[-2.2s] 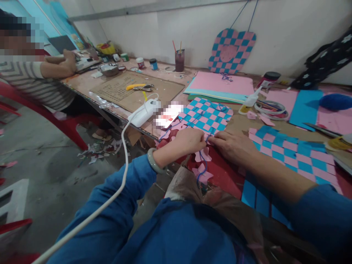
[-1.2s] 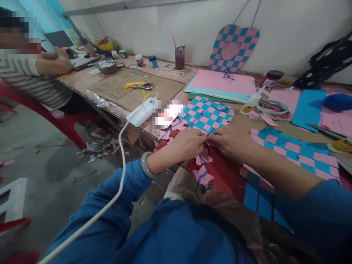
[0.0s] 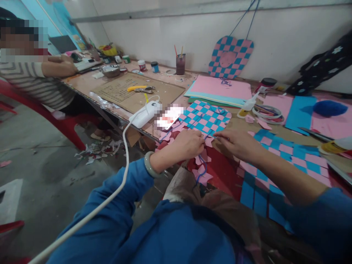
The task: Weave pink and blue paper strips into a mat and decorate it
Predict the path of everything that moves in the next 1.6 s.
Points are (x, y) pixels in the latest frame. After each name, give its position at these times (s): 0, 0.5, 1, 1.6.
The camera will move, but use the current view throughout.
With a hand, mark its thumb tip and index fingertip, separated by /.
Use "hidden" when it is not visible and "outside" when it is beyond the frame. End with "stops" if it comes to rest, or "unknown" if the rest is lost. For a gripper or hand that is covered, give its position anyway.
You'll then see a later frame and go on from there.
right hand: (217, 137)/(211, 138) (228, 145)/(218, 143) (214, 142)/(208, 141) (207, 138)/(203, 140)

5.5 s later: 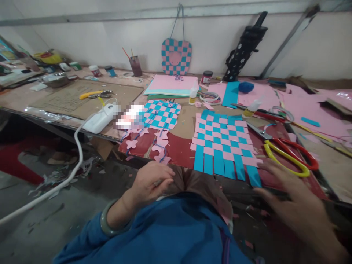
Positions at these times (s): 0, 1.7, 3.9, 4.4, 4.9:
pink and blue woven paper mat with loose strip ends: (224, 142) (224, 142) (232, 163) (233, 165) (228, 150)
left hand: (171, 179)/(173, 182) (206, 140)/(209, 142) (220, 125)/(216, 134) (227, 131)/(224, 136) (210, 122)/(208, 128)
right hand: (255, 186)/(262, 160) (229, 174)/(218, 172) (230, 130)/(231, 123) (219, 124)/(223, 130) (254, 125)/(251, 128)

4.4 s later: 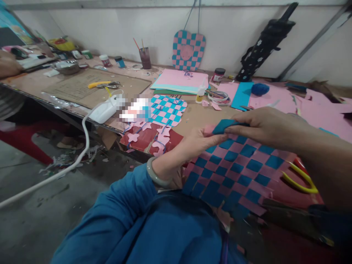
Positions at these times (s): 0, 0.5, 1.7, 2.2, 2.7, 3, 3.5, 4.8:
pink and blue woven paper mat with loose strip ends: (234, 170) (231, 154) (235, 146) (226, 153) (222, 153) (222, 152) (223, 153) (221, 147)
left hand: (232, 135)/(228, 140) (215, 124)/(212, 130) (215, 128)/(214, 125) (215, 163)/(214, 149) (215, 168)/(212, 153) (215, 168)/(212, 153) (215, 168)/(212, 153) (188, 148)/(202, 141)
right hand: (224, 127)/(228, 134) (263, 131)/(259, 134) (257, 142)/(266, 142) unknown

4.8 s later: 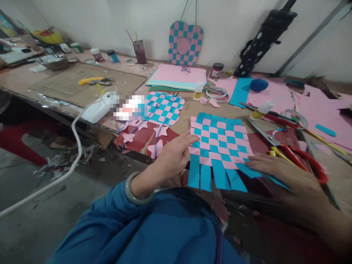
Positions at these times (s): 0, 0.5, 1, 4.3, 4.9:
pink and blue woven paper mat with loose strip ends: (220, 147) (244, 124) (251, 92) hidden (218, 137)
left hand: (186, 148)/(201, 140) (206, 152)/(210, 123) (203, 107)/(202, 102) (172, 104)/(173, 96) (149, 98)/(150, 96)
right hand: (260, 175)/(249, 167) (291, 104)/(283, 103) outside/(309, 61) unknown

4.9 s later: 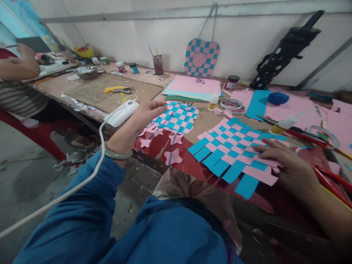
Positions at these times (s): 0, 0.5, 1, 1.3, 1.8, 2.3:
pink and blue woven paper mat with loose strip ends: (234, 149) (249, 127) (233, 153) stops
left hand: (169, 108)/(168, 106) (177, 111)/(175, 110) (178, 115)/(175, 113) (171, 115)/(170, 113) (172, 115)/(171, 113) (188, 141)/(190, 134)
right hand: (259, 162)/(258, 158) (267, 127)/(269, 120) (259, 159)/(252, 157) (267, 162)/(252, 150) (233, 142)/(227, 134) (242, 137)/(239, 139)

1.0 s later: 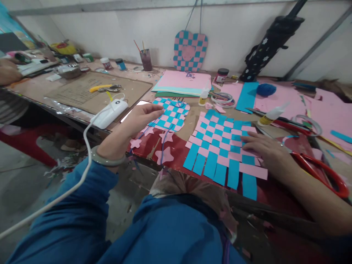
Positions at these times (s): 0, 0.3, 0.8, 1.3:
left hand: (165, 112)/(164, 110) (159, 113)/(159, 111) (160, 113)/(159, 111) (177, 139)/(180, 131)
right hand: (249, 152)/(242, 150) (256, 153)/(242, 143) (223, 137)/(217, 129) (232, 131)/(231, 133)

